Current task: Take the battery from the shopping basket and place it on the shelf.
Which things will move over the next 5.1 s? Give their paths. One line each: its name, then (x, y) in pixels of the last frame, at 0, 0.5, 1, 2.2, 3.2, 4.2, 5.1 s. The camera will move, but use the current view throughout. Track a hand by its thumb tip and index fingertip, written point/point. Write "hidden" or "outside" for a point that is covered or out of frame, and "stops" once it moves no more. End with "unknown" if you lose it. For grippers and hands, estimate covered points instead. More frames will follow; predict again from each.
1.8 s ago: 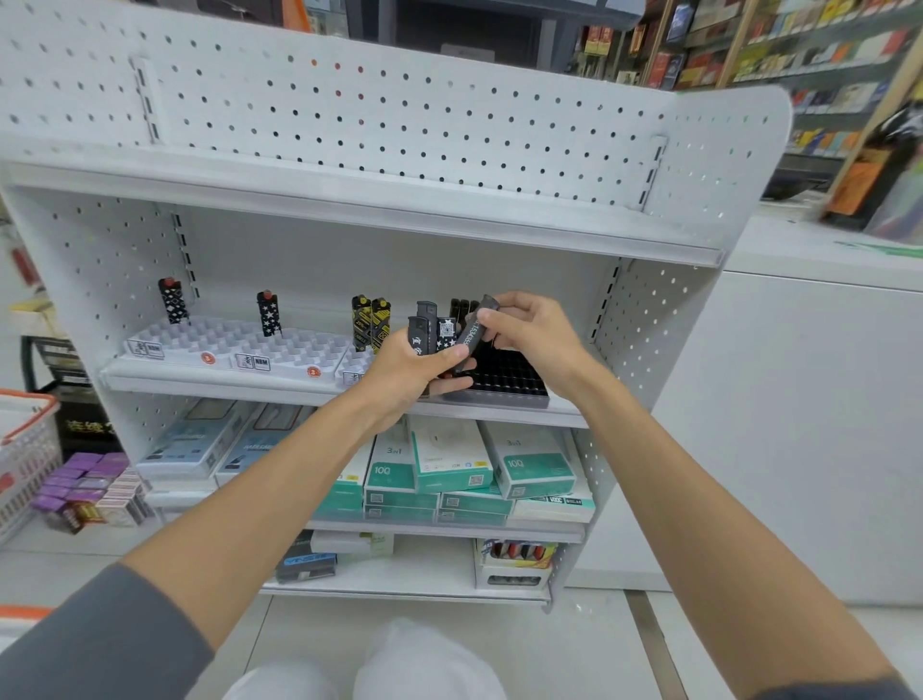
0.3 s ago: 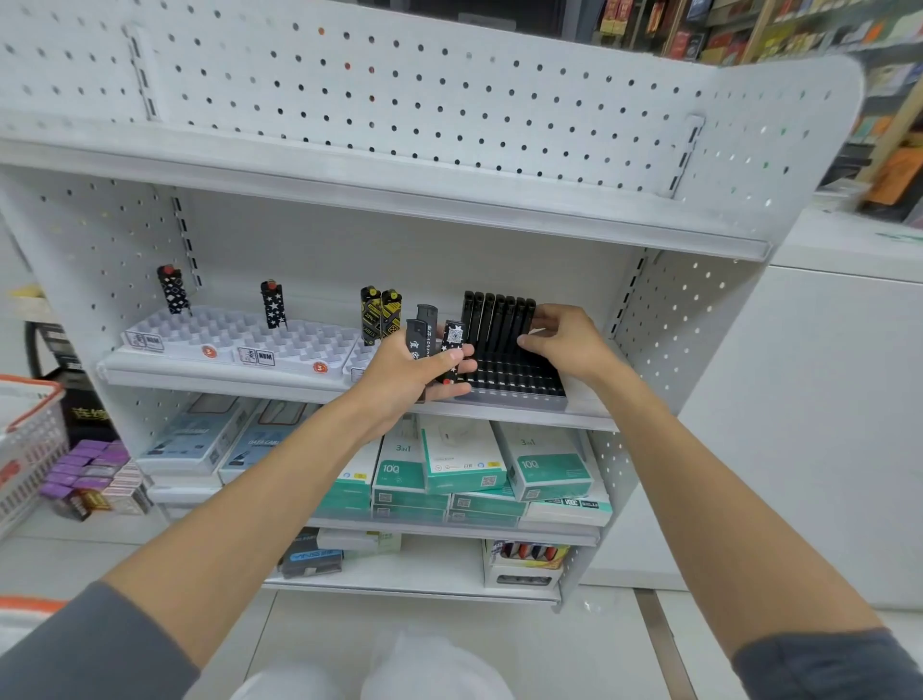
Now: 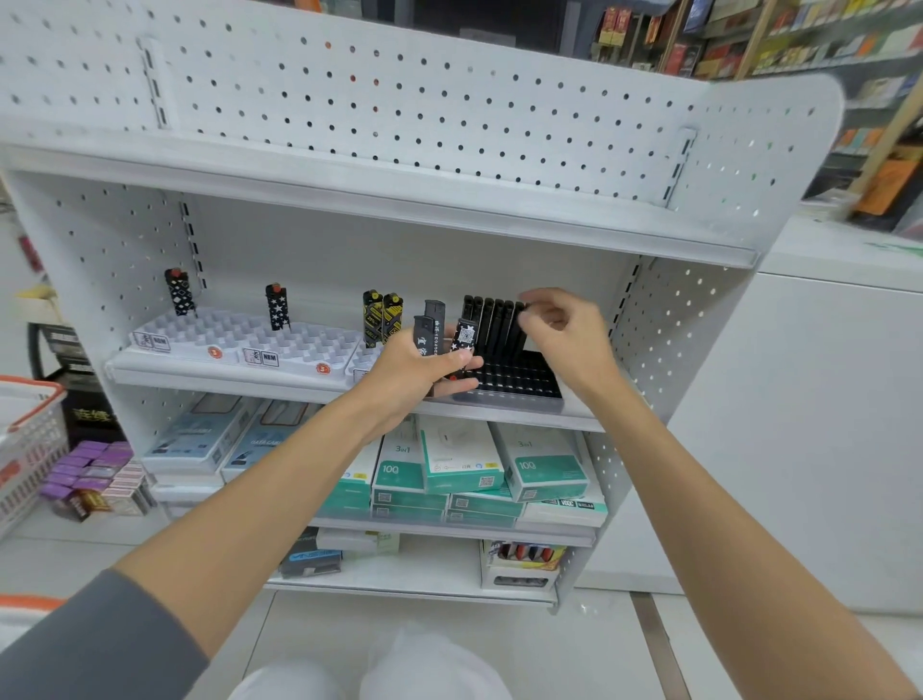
black lighter with white dots: (464, 339) (445, 322) (344, 319) (296, 309) stops
black lighter: (436, 318) (387, 308) (264, 297) (238, 310) (522, 322) (534, 330) (534, 330)
black lighter with white lettering: (423, 336) (371, 322) (238, 313) (189, 324) (423, 334) (481, 330) (546, 326)
left hand: (470, 355)/(466, 338) (426, 341)/(422, 328) (309, 321)/(314, 316) (243, 326)/(246, 313) (447, 317)/(464, 333) (482, 342)/(471, 304) (475, 353)/(471, 330)
right hand: (527, 315)/(519, 296) (473, 308)/(460, 294) (334, 331)/(323, 296) (304, 309)/(292, 267) (537, 310)/(539, 290) (532, 316)/(520, 281) (546, 321)/(548, 300)

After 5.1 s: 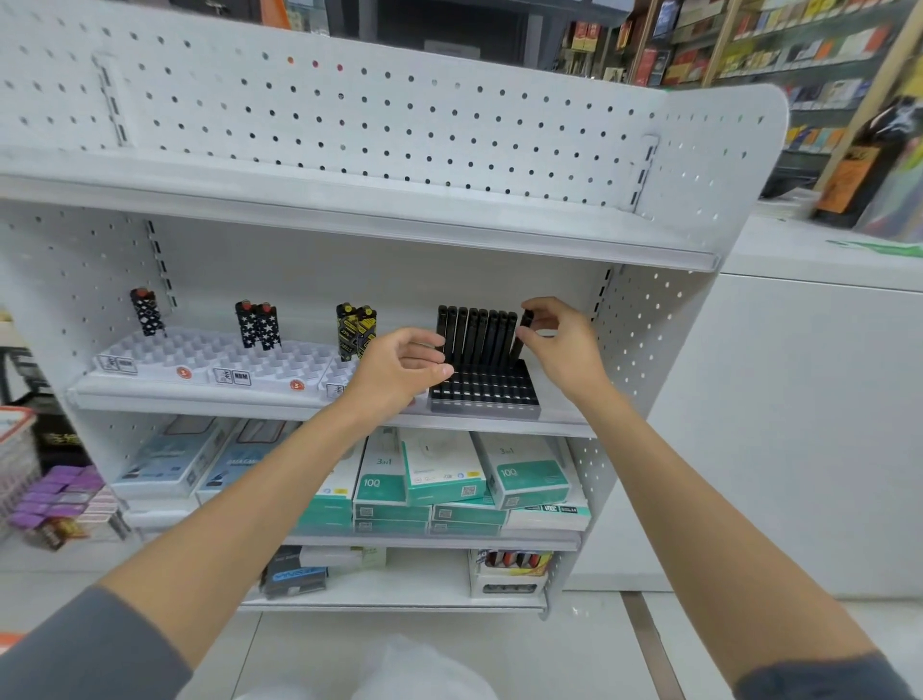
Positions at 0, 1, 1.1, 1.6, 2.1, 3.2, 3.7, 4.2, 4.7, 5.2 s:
black lighter with white lettering: (521, 333) (500, 352) (500, 352) hidden hidden hidden hidden hidden hidden hidden
black lighter with white dots: hidden hidden hidden hidden hidden hidden hidden hidden outside (131, 494)
black lighter with white dots: hidden hidden hidden hidden hidden hidden hidden hidden outside (19, 413)
left hand: (450, 364)/(445, 340) (220, 475)/(199, 473) (121, 544)/(92, 546) outside outside outside outside outside outside (73, 468)/(63, 462)
right hand: (521, 328)/(522, 307) (294, 450)/(287, 436) (201, 519)/(197, 502) outside outside outside outside outside outside (146, 509)/(130, 432)

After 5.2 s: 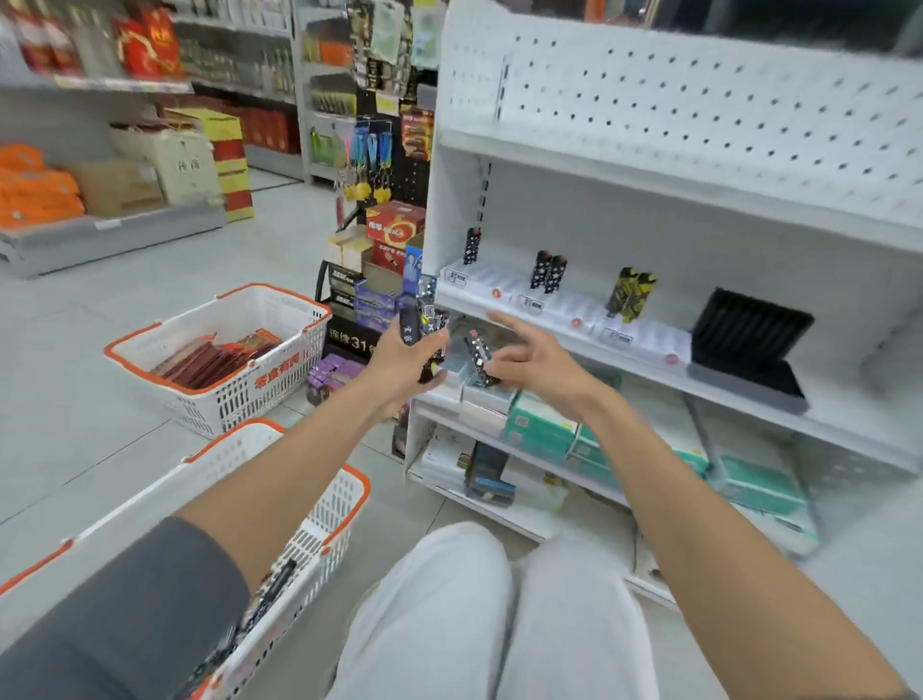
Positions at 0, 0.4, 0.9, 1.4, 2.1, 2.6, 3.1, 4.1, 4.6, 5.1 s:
black lighter with white dots: (480, 359) (579, 290) (587, 261) (572, 273) stops
black lighter with white dots: (427, 290) (538, 273) (525, 267) (523, 263) (525, 252) (546, 264) (549, 267) (585, 280) (595, 284) (595, 284)
black lighter with white dots: hidden hidden (530, 303) (528, 299) hidden hidden hidden (532, 277) (534, 279) (571, 267)
yellow and black patterned lighter: (430, 326) (533, 308) (515, 292) (514, 287) (515, 278) (511, 267) (519, 265) (515, 267) (518, 271) (534, 267)
black lighter with white lettering: (410, 322) (513, 309) (495, 301) (494, 298) (495, 290) (492, 274) (498, 272) (497, 269) (497, 271) (512, 264)
left hand: (446, 334)/(433, 330) (551, 322)/(542, 315) (528, 302)/(523, 308) (528, 299)/(522, 303) (531, 290)/(525, 295) (529, 277)/(527, 285) (535, 276)/(529, 282) (535, 286)/(525, 279) (541, 297)/(530, 285) (552, 282)/(550, 276)
right hand: (487, 372)/(483, 320) (570, 310)/(570, 275) (598, 264)/(585, 243) (584, 270)/(570, 260) (567, 264)/(565, 244) (558, 269)/(551, 251) (553, 286)/(549, 268) (581, 278)/(584, 265) (587, 265)/(581, 245) (576, 271)/(576, 253)

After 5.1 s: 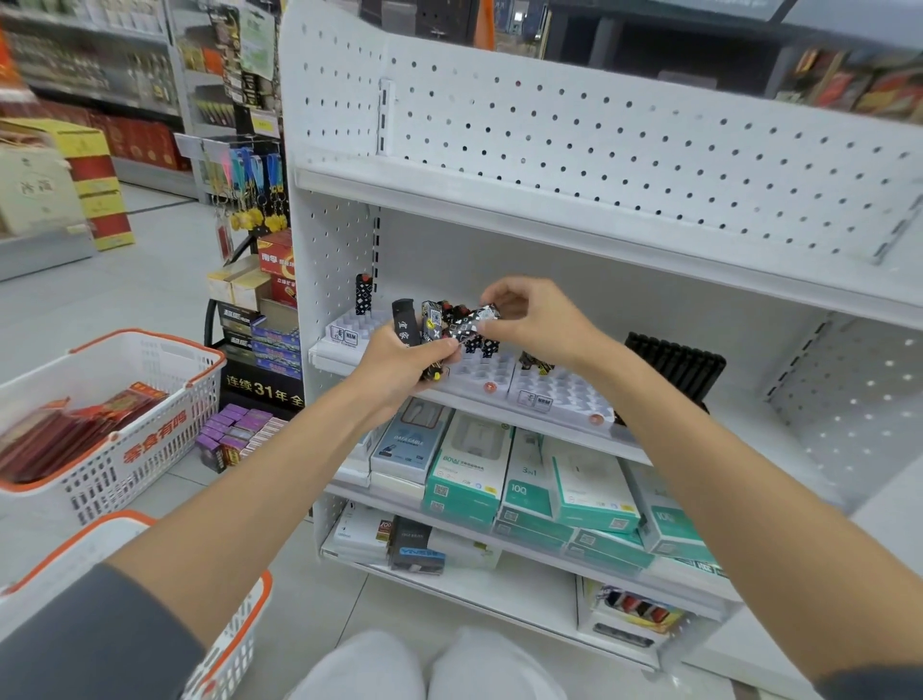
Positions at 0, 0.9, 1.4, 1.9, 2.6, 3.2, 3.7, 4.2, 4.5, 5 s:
black lighter with white dots: (475, 322) (511, 318) (513, 329) (514, 327) (513, 332) stops
yellow and black patterned lighter: (431, 325) (443, 330) (450, 333) (445, 330) (484, 333) (598, 337) (577, 350) stops
black lighter with white lettering: hidden (428, 324) (431, 329) (426, 327) (460, 316) (508, 332) (508, 334) (522, 339) (572, 350) (672, 356)
black lighter with white lettering: (405, 323) (417, 327) (418, 333) (411, 331) (443, 320) (492, 332) (473, 336) (480, 338) (519, 334) (589, 349)
left hand: (454, 341)/(452, 334) (455, 344)/(459, 339) (458, 351)/(461, 344) (449, 353)/(454, 343) (486, 334)/(489, 334) (524, 358)/(516, 355) (508, 356)/(509, 344) (517, 365)/(518, 347) (562, 368)/(560, 344) (626, 383)/(627, 356)
right hand: (479, 329)/(478, 307) (512, 322)/(503, 308) (519, 325)/(512, 313) (520, 320)/(510, 310) (503, 369)/(488, 317) (615, 314)/(605, 307) (591, 327)/(576, 323) (594, 321)/(578, 288) (582, 341)/(562, 329) (668, 377)/(662, 365)

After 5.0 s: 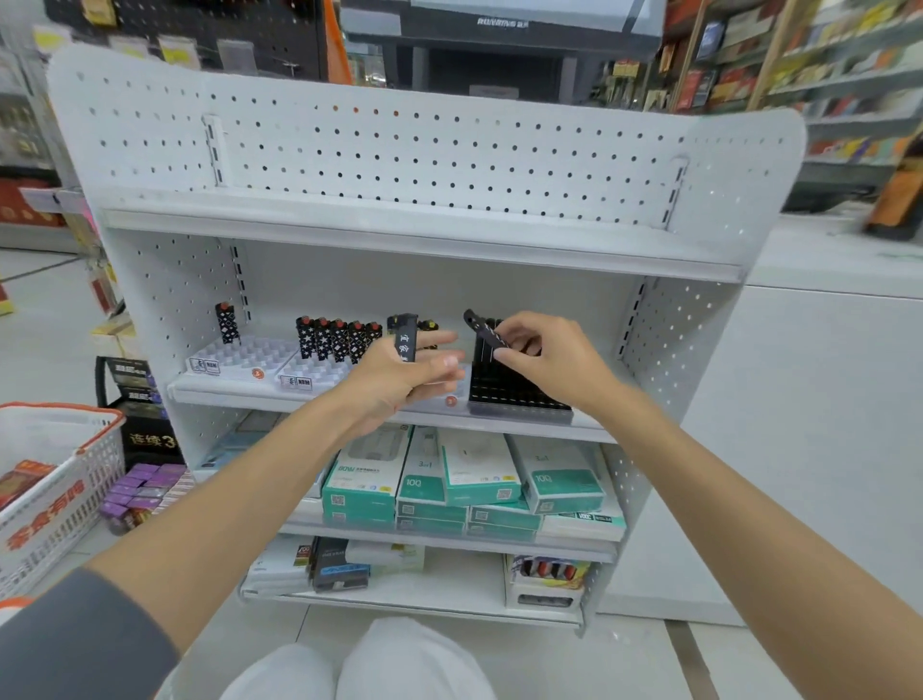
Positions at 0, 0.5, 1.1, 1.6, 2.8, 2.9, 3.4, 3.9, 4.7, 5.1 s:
black lighter with white lettering: (486, 332) (587, 333) (560, 350) hidden hidden hidden (538, 365) hidden hidden hidden
black lighter with white lettering: (407, 338) (472, 350) (473, 342) (489, 344) (478, 348) (478, 347) (462, 363) hidden hidden hidden
left hand: (455, 362)/(457, 339) (478, 360)/(475, 353) (472, 354)/(473, 338) (489, 361)/(488, 342) (431, 363)/(428, 348) (430, 362)/(426, 346) (275, 427)/(260, 423) outside outside outside
right hand: (497, 352)/(492, 342) (580, 351)/(582, 335) (556, 370)/(563, 354) (528, 326)/(520, 300) (485, 343)/(478, 328) (489, 339)/(478, 315) (351, 421)/(342, 413) outside outside outside

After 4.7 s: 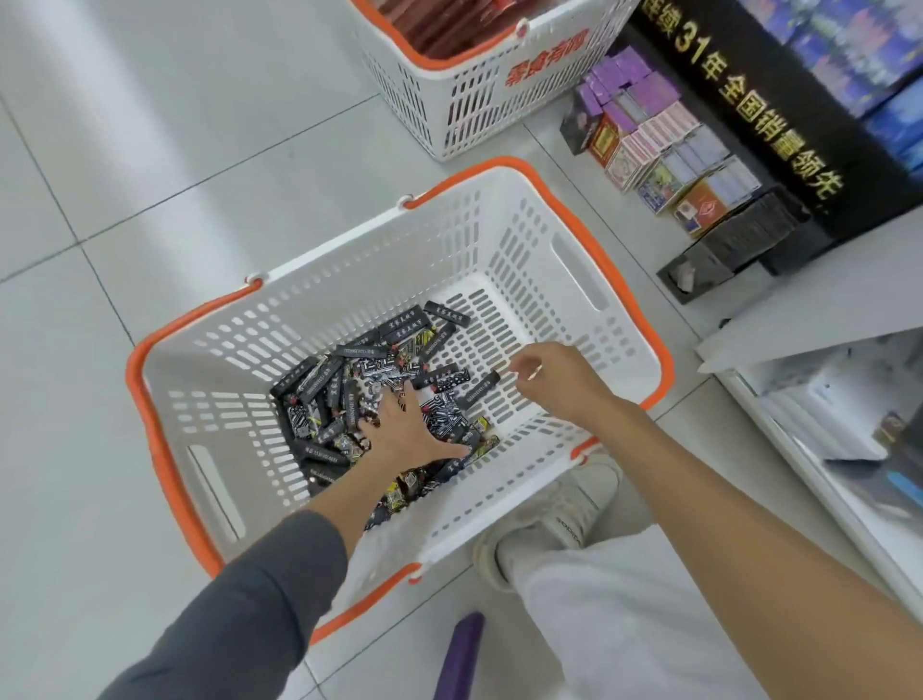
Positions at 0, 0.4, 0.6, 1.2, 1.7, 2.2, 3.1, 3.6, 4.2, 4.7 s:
black and white striped lighter: hidden hidden hidden (422, 365) (718, 276) hidden hidden hidden hidden hidden
bunch of black patterned lighters: hidden hidden hidden (405, 389) (583, 284) hidden hidden hidden hidden hidden
left hand: (469, 451)/(406, 383) (448, 447)/(411, 397) (441, 441)/(419, 388) (426, 393)/(407, 394) (649, 314)/(644, 285) unknown
right hand: (526, 382)/(510, 375) (529, 375)/(516, 367) (527, 386)/(512, 380) (523, 360)/(511, 359) (734, 304)/(757, 275) unknown

